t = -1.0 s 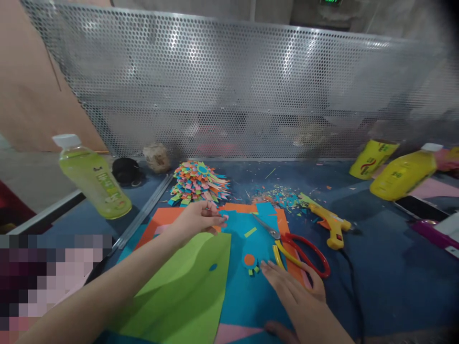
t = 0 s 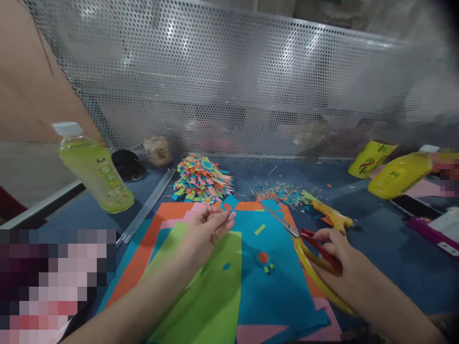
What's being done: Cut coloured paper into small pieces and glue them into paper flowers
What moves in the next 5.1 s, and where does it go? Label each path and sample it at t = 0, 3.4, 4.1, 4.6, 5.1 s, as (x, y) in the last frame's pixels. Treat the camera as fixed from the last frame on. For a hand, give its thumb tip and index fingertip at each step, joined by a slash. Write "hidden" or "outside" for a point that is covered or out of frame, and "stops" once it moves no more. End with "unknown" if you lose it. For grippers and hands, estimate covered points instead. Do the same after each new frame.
red and yellow scissors: hidden (265, 262) (265, 263) (265, 263) (286, 248)
small blue paper square: (230, 203) (230, 210) (229, 211) (229, 211) (236, 217)
left hand: (231, 212)/(221, 213) (234, 223)/(223, 211) (234, 224)/(223, 212) (235, 223)/(225, 211) (242, 223)/(231, 215)

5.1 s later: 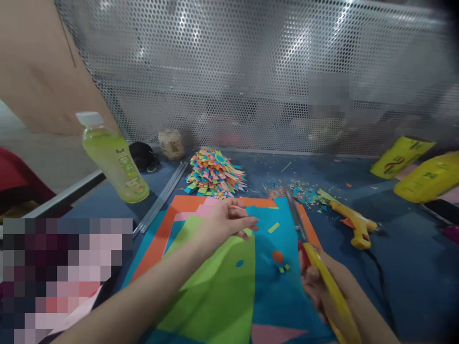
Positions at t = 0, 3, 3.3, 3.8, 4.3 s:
red and yellow scissors: (307, 248) (377, 207) (415, 184) (346, 192) (313, 162)
yellow glue gun: (357, 222) (364, 194) (398, 169) (332, 180) hidden
large blue paper sheet: (280, 282) (280, 282) (298, 275) (319, 281) (344, 286)
left hand: (258, 220)/(245, 210) (295, 315)/(281, 303) (299, 331)/(298, 312) (323, 327)/(328, 313) (377, 342)/(358, 322)
right hand: (299, 261)/(298, 274) (369, 210)/(376, 212) (399, 187)/(403, 191) (341, 195)/(343, 190) (300, 164)/(300, 160)

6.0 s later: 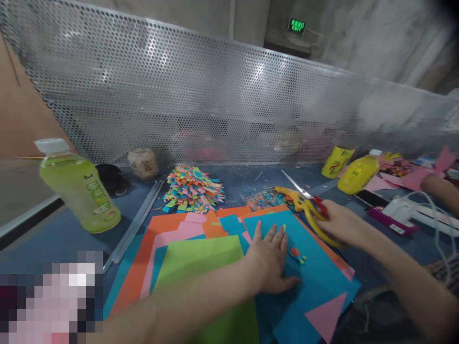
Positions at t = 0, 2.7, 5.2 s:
large blue paper sheet: (301, 279) (280, 269) (280, 269)

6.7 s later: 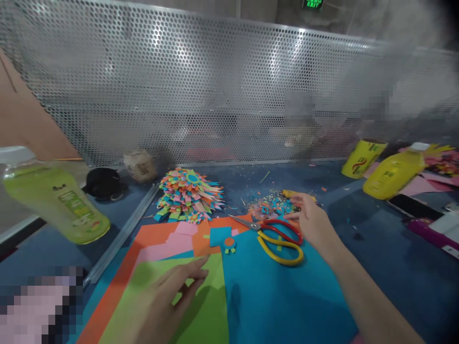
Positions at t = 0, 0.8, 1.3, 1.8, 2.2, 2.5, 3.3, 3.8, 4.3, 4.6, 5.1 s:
yellow glue gun: (294, 195) (303, 200) (315, 188) (304, 201) (303, 193) (296, 195) (272, 204) (262, 215) (262, 217) (265, 214) (269, 211)
small blue paper oval: hidden hidden (209, 285) (210, 287) (210, 285) (209, 287) (205, 271) (206, 278) (208, 286) stops
left hand: (200, 280)/(208, 266) (211, 286)/(207, 259) (211, 286)/(209, 258) (212, 286)/(209, 259) (211, 285)/(209, 259) (211, 286)/(209, 261) (205, 269)/(199, 248) (205, 279)/(207, 265) (203, 281)/(214, 274) (217, 252)/(218, 233) (192, 289)/(218, 265)
right hand: (299, 211)/(287, 198) (307, 208)/(314, 207) (310, 200)/(314, 199) (302, 208)/(306, 206) (301, 203)/(304, 203) (298, 201)/(299, 204) (270, 220)/(282, 217) (269, 228)/(273, 234) (277, 216)/(267, 242) (279, 215)/(272, 240) (279, 212)/(275, 231)

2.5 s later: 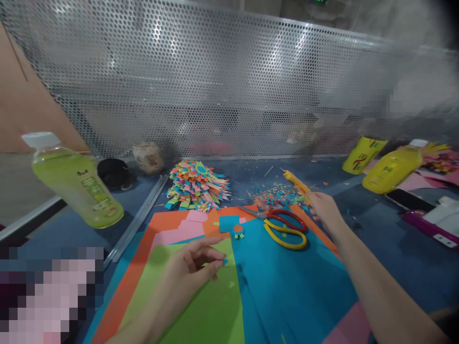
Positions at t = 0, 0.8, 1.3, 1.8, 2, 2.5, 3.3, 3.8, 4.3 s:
yellow glue gun: (300, 186) (279, 192) (272, 201) (272, 201) (275, 198) (279, 196) (277, 196) (272, 197) (270, 203)
small blue paper oval: (224, 262) (220, 249) (221, 256) (222, 263) (222, 263) (222, 263) (222, 263) (222, 263) hidden
left hand: (226, 261)/(222, 242) (220, 247)/(211, 232) (218, 258)/(219, 246) (216, 259)/(226, 255) (231, 232)/(230, 217) (206, 267)/(230, 246) (219, 263)/(232, 236) (221, 264)/(228, 230) (215, 272)/(226, 242)
right hand: (302, 193)/(302, 196) (277, 207)/(288, 205) (278, 212)/(280, 219) (285, 201)/(276, 224) (288, 200)/(280, 223) (288, 197)/(283, 216) (281, 204)/(284, 216) (277, 207)/(284, 220) (275, 210)/(282, 224)

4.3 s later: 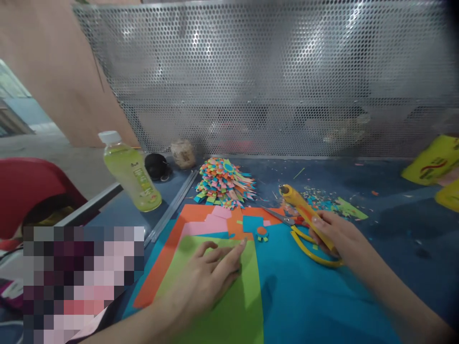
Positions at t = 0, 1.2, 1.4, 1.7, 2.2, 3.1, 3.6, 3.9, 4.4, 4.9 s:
green paper sheet: (226, 308) (200, 301) (192, 301) (181, 306) (179, 295) (173, 281) stops
left hand: (237, 267)/(250, 241) (237, 291)/(245, 265) (232, 299)/(236, 281) (211, 273)/(222, 253) (237, 256)/(244, 247) (235, 257)/(223, 215) (253, 288)/(252, 235) (251, 276)/(243, 224) (244, 243)/(240, 239) (238, 238)/(239, 245)
right hand: (307, 215)/(314, 232) (305, 215)/(314, 232) (308, 215)/(313, 227) (312, 217)/(317, 227) (305, 221)/(306, 226) (299, 223)/(305, 214) stops

